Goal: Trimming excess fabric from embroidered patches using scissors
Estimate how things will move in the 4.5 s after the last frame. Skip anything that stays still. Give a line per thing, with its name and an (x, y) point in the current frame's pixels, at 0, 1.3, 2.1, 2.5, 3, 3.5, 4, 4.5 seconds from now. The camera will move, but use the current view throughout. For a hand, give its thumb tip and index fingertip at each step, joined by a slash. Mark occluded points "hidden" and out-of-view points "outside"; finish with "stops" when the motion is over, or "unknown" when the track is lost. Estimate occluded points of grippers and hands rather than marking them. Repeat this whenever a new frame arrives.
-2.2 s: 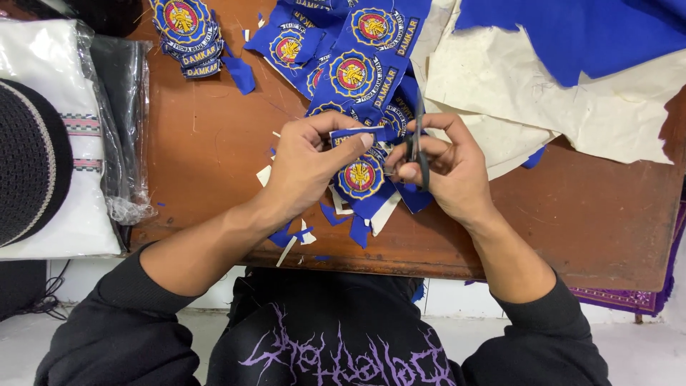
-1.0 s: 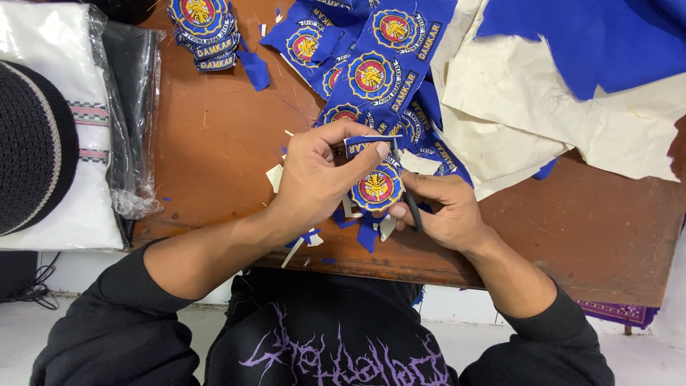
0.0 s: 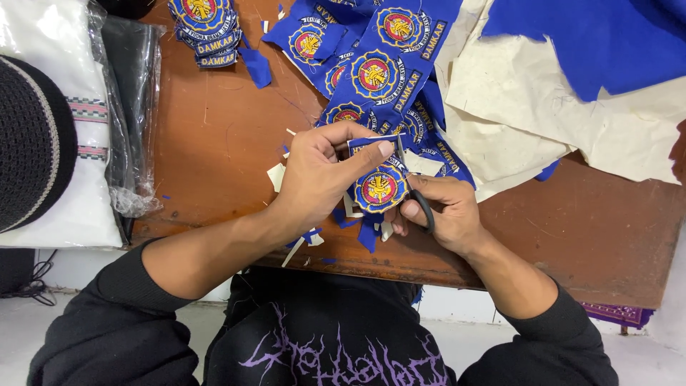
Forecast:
blue embroidered DAMKAR patch: (377, 178) (381, 176) (384, 176) (383, 177) (382, 175) (380, 174) (389, 198) (385, 204)
black-handled scissors: (407, 179) (409, 177) (410, 178) (409, 178) (409, 177) (407, 181) (452, 146) (440, 161)
left hand: (386, 151)/(388, 145) (387, 144)/(388, 140) (389, 149)/(391, 143) (387, 147)/(389, 143) (387, 148)/(389, 144) (385, 146)/(388, 141) (397, 175)/(399, 169) (404, 196)/(403, 182)
right hand: (404, 206)/(385, 187) (405, 202)/(385, 187) (406, 203)/(384, 192) (402, 202)/(385, 193) (401, 202)/(386, 195) (393, 202)/(387, 171) (428, 165)/(434, 127) (413, 176)/(422, 143)

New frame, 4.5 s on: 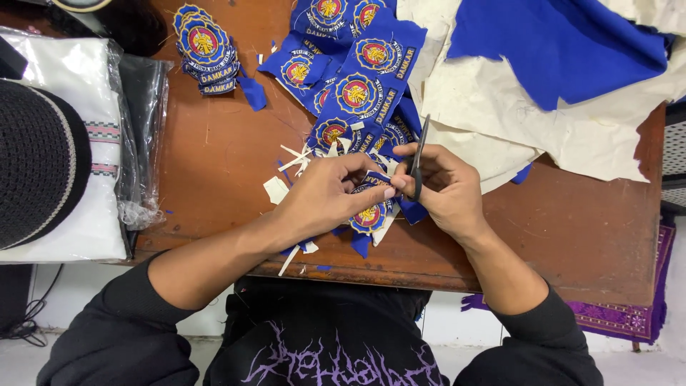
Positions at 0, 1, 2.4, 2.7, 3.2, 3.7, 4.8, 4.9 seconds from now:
blue embroidered DAMKAR patch: (371, 204) (370, 163) (364, 166) (360, 162) (339, 139) (339, 144) (343, 150) (343, 150)
black-handled scissors: (417, 163) (428, 162) (422, 171) (423, 164) (397, 181) (392, 178) stops
left hand: (385, 193)/(385, 182) (389, 170)/(385, 160) (385, 174)/(379, 182) (382, 162)/(376, 174) (367, 139)/(364, 141) (367, 146)/(363, 146) (372, 152)/(367, 162) (373, 152)/(368, 162)
right hand: (394, 178)/(401, 149) (399, 170)/(412, 146) (396, 180)/(406, 154) (396, 177)/(408, 145) (384, 201)/(388, 166) (383, 203)/(382, 167) (398, 205)/(373, 173) (396, 206)/(372, 174)

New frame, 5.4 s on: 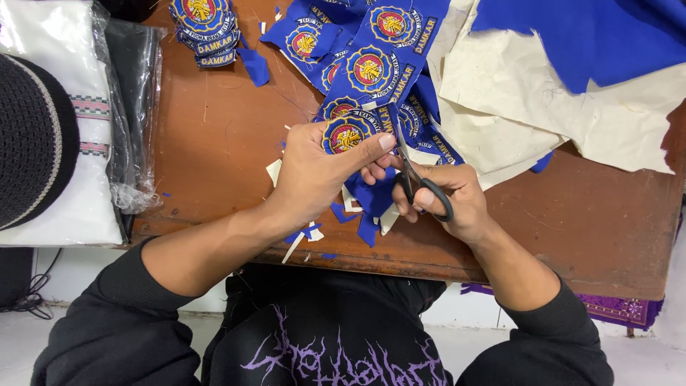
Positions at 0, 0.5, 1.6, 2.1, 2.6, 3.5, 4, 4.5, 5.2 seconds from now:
right hand: (414, 196)/(388, 160) (416, 192)/(387, 159) (412, 193)/(387, 161) (409, 192)/(387, 157) (406, 191)/(387, 155) (402, 189)/(385, 152) (401, 196)/(384, 160) stops

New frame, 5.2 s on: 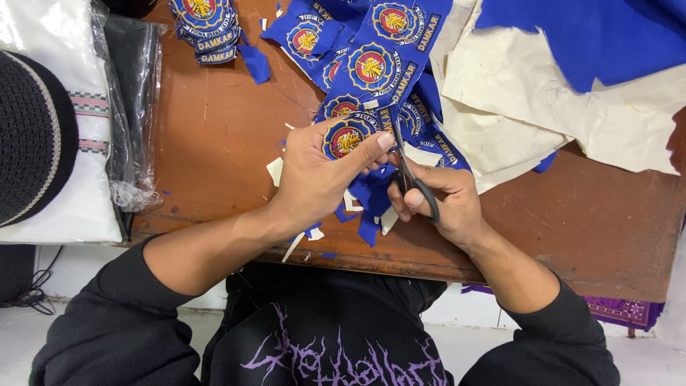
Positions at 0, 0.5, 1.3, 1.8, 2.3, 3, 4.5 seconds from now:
blue embroidered DAMKAR patch: (357, 136) (360, 138) (360, 140) (359, 143) (360, 147) (362, 150) (363, 153)
left hand: (386, 138)/(379, 145) (389, 137)/(383, 146) (372, 130)/(374, 132) (389, 132)/(380, 128) (385, 131)/(380, 130) (386, 137)/(381, 135) (386, 142)/(383, 137)

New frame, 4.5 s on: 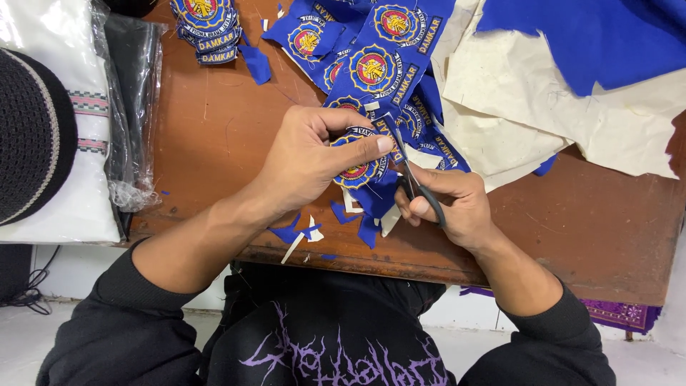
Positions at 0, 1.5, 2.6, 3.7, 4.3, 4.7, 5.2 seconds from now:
right hand: (408, 201)/(395, 163) (405, 204)/(393, 165) (415, 206)/(393, 171) (408, 205)/(385, 177) stops

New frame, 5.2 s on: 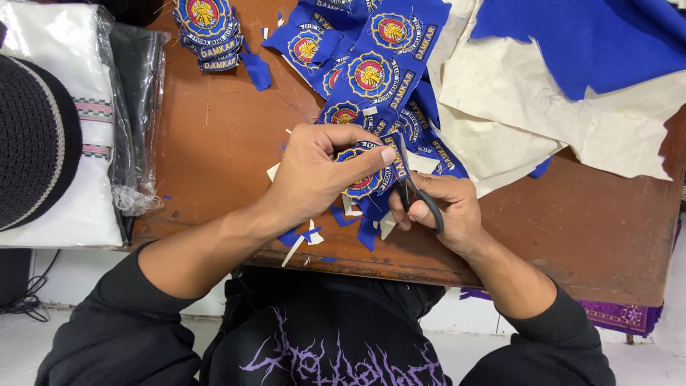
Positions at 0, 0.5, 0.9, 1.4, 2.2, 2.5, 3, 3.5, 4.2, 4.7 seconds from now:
right hand: (406, 208)/(385, 177) (406, 209)/(402, 156) (400, 204)/(395, 157) (397, 207)/(392, 157) (399, 208)/(388, 155) (397, 207)/(384, 174) (396, 206)/(386, 178) (396, 206)/(387, 178) (400, 207)/(388, 180) (411, 212)/(389, 184)

